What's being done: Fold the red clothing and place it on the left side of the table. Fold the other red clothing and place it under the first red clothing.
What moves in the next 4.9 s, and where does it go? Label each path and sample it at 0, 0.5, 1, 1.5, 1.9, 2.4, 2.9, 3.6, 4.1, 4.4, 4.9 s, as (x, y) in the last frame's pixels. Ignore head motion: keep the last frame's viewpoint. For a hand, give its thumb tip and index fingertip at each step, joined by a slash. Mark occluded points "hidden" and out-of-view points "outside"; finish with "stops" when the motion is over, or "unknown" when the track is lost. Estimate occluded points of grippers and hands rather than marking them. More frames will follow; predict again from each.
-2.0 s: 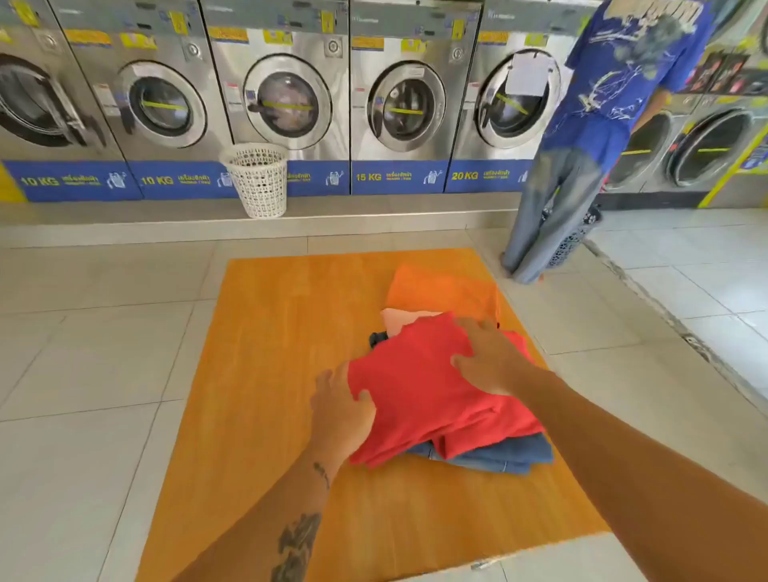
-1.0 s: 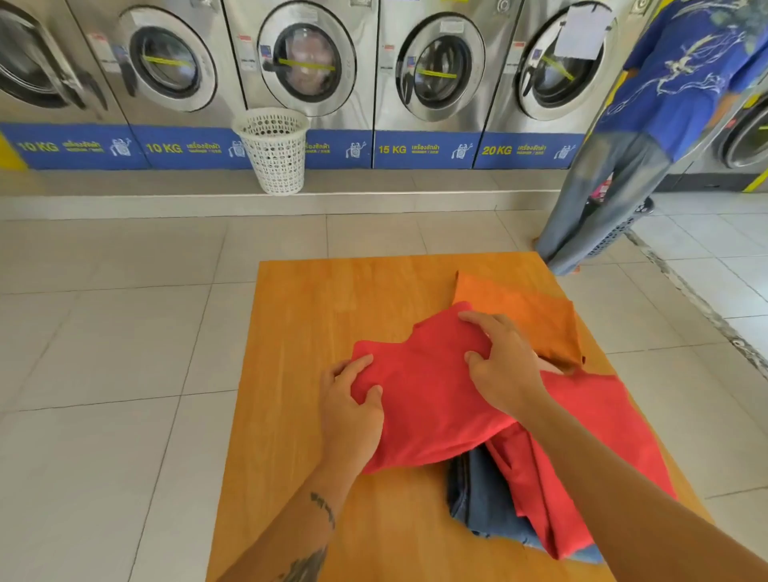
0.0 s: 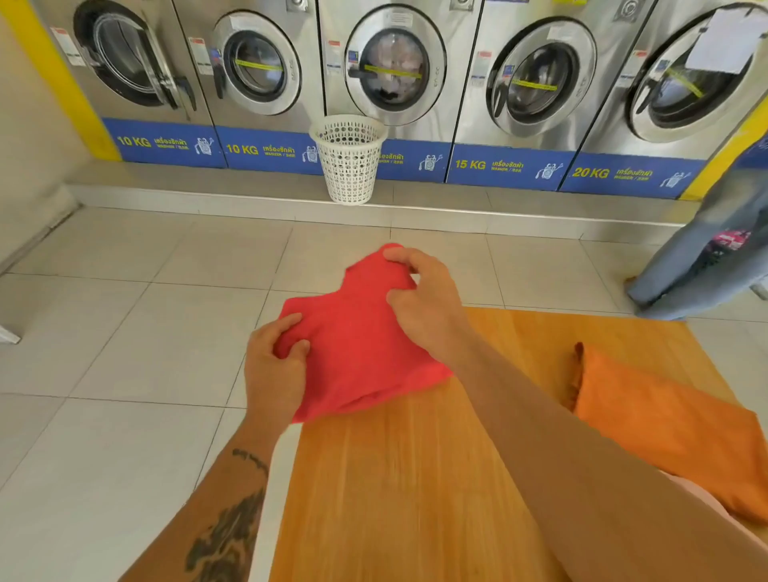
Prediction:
red garment: (360, 342) (405, 377) (406, 380) (408, 355) stops
red garment: (759, 578) (759, 578) (759, 578) (759, 578) (759, 578) (759, 578) outside outside (449, 461) (404, 453) (402, 456)
left hand: (303, 340)/(301, 313) (350, 359)/(356, 333) (359, 355)/(363, 327) (389, 352)/(385, 327) (396, 370)/(395, 335) (576, 534)/(598, 517) outside outside (373, 461)/(372, 396) (353, 505)/(348, 434) (508, 544)/(539, 515)
right hand: (400, 295)/(386, 248) (461, 356)/(455, 321) (429, 397)/(436, 364) (434, 379)/(434, 344) (454, 379)/(451, 346) outside outside outside (520, 465)/(537, 405) (455, 518)/(473, 452) outside/(691, 531)

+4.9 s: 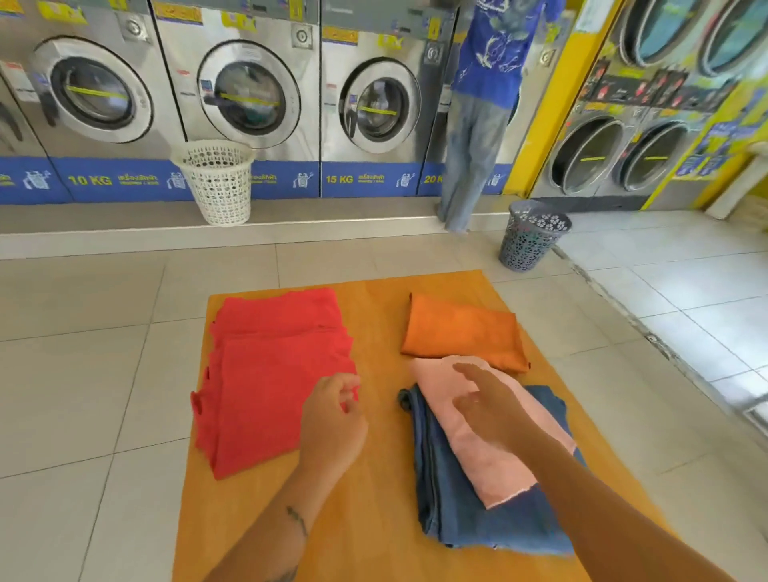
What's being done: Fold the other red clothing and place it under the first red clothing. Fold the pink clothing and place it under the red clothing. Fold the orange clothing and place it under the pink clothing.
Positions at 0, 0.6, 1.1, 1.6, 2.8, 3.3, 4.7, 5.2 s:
pink garment: (486, 432) (515, 423) (530, 441) (514, 449) (287, 469) (288, 448) stops
orange garment: (464, 332) (464, 332) (464, 332) (464, 332) (464, 332) (464, 332) (483, 336) (402, 383)
left hand: (348, 402)/(365, 378) (468, 410)/(436, 378) (499, 445)/(453, 395) (448, 406)/(439, 397) (230, 514)/(200, 471) (263, 440)/(271, 408) (453, 332)/(453, 307) (346, 391)/(341, 352)
right hand: (459, 401)/(455, 369) (536, 420)/(522, 405) (557, 411)/(533, 384) (548, 469)/(564, 450) (340, 490)/(339, 440) (405, 439)/(406, 402) (515, 342)/(507, 315) (457, 380)/(448, 343)

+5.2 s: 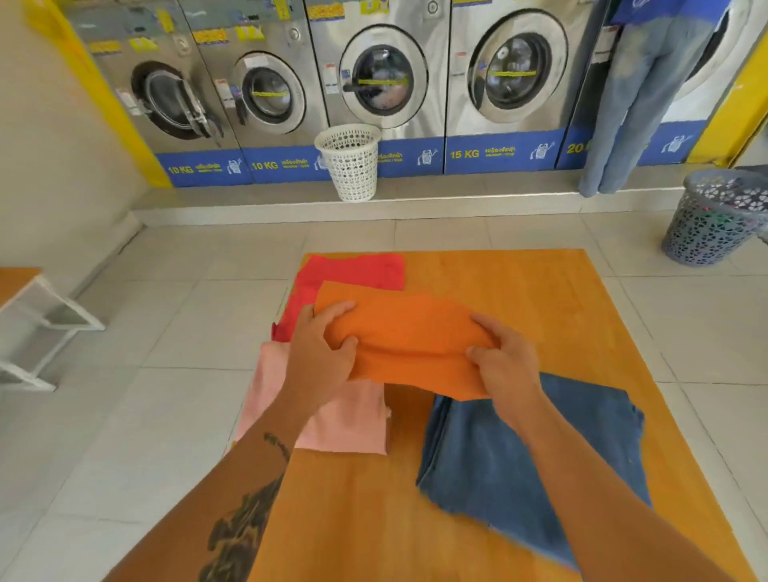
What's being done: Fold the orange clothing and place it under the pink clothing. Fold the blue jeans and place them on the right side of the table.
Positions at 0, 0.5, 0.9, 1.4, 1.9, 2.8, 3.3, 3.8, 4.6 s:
orange garment: (406, 340) (287, 480) (280, 486) stops
folded blue jeans: (534, 462) (534, 462) (534, 462) (534, 462) (530, 454) (515, 288) (525, 292) (532, 292) (532, 292)
left hand: (352, 335)/(352, 300) (235, 500)/(237, 460) (224, 457)/(236, 424) (435, 451)/(450, 411) (492, 447)/(471, 397) (483, 286)/(474, 256) (492, 299)/(485, 271) (485, 301)/(477, 284) (334, 432)/(354, 416)
right hand: (472, 350)/(473, 312) (356, 509)/(345, 452) (384, 486)/(373, 446) (567, 476)/(586, 437) (606, 477)/(629, 438) (562, 286)/(566, 245) (571, 299)/(575, 272) (574, 330)/(572, 302) (483, 413)/(458, 380)

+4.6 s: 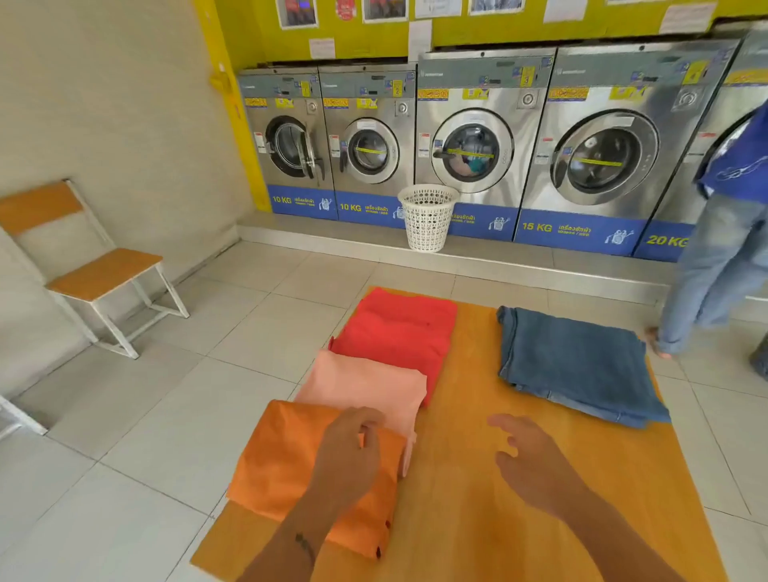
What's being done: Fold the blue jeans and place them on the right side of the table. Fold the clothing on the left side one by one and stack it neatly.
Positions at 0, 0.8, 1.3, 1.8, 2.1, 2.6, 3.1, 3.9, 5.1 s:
red garment: (394, 346) (394, 346) (394, 346) (394, 346) (394, 346) (394, 346) (394, 346) (393, 340) (373, 298)
orange garment: (310, 474) (324, 480) (330, 493) (333, 487) (335, 486) (372, 424) (370, 467) (382, 480) (382, 480)
left hand: (368, 429)/(387, 420) (277, 462)/(283, 420) (282, 455)/(276, 416) (287, 449)/(276, 407) (284, 442)/(275, 398) (317, 379)/(304, 336) (314, 425)/(306, 379) (367, 331)/(355, 304) (355, 310)/(351, 294)
right hand: (501, 452)/(484, 418) (369, 516)/(414, 472) (352, 495)/(398, 487) (355, 479)/(381, 457) (362, 468)/(402, 452) (407, 415)/(420, 402) (408, 454)/(418, 437) (410, 342)/(439, 347) (385, 293)/(388, 277)

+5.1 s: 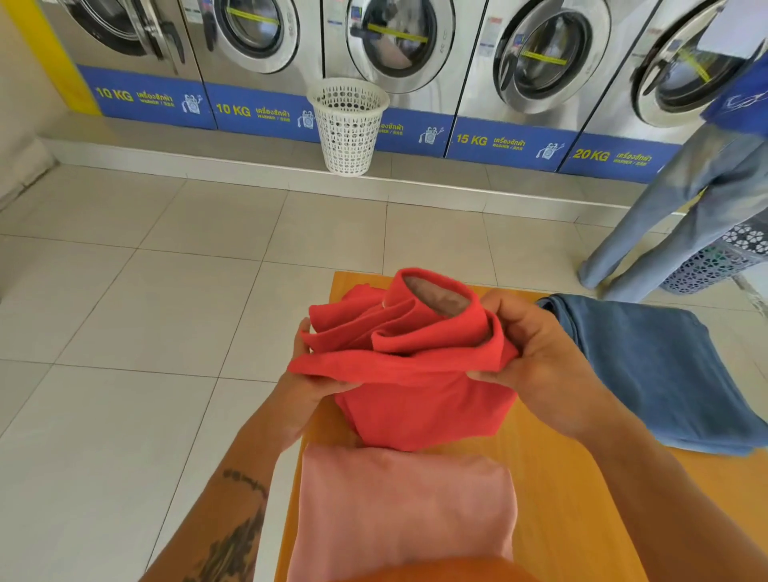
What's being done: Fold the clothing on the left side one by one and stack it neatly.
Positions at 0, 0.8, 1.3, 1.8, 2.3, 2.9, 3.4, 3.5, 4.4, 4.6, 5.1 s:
red garment: (410, 360) (417, 334) (400, 389) stops
pink garment: (406, 506) (406, 506) (406, 506) (406, 506) (418, 518) (455, 483) (441, 332) (428, 331) (448, 380) stops
orange garment: (444, 571) (444, 571) (444, 571) (444, 571) (444, 571) (444, 571) (444, 571) (444, 571) (444, 571) outside (452, 540)
left hand: (371, 380)/(330, 319) (369, 302)/(350, 259) (413, 331)/(412, 301) (334, 466)/(329, 421) (371, 518)/(361, 451) (387, 431)/(383, 374) (389, 292)/(397, 264) (386, 297)/(390, 279) outside/(353, 543) outside/(360, 526) (404, 548)/(378, 470)
right hand: (462, 374)/(468, 339) (473, 319)/(490, 287) (445, 339)/(454, 310) (499, 450)/(494, 411) (468, 538)/(474, 476) (502, 447)/(515, 378) (490, 307)/(506, 258) (470, 318)/(478, 277) (523, 557)/(517, 498) outside/(509, 554) (543, 553)/(531, 509)

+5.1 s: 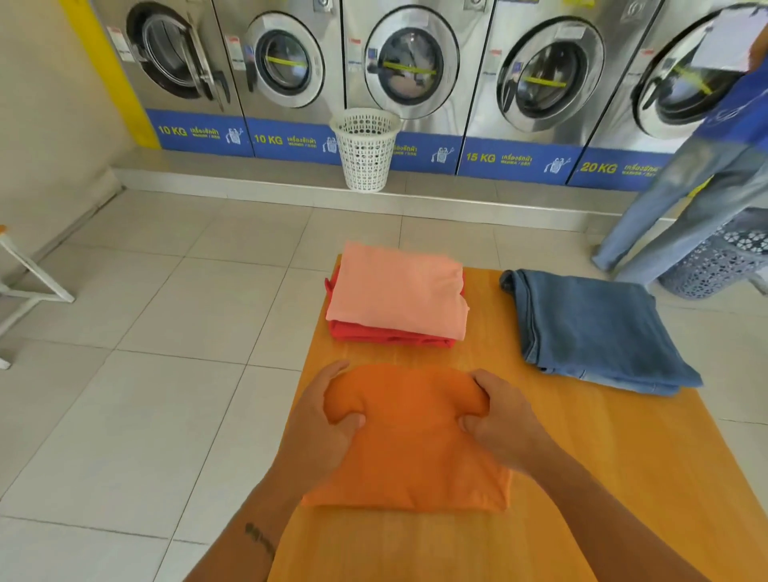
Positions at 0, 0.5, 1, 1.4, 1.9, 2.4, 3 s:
orange garment: (410, 436) (398, 276) stops
left hand: (362, 410)/(346, 358) (361, 250)/(350, 219) (381, 270)/(378, 246) (390, 259)/(394, 242) (393, 257)/(394, 247) (393, 257)/(392, 232) (369, 262)/(358, 247)
right hand: (462, 420)/(456, 393) (452, 261)/(450, 229) (423, 291)/(438, 266) (402, 275)/(407, 248) (406, 273)/(412, 254) (411, 268)/(422, 247) (462, 288)/(469, 274)

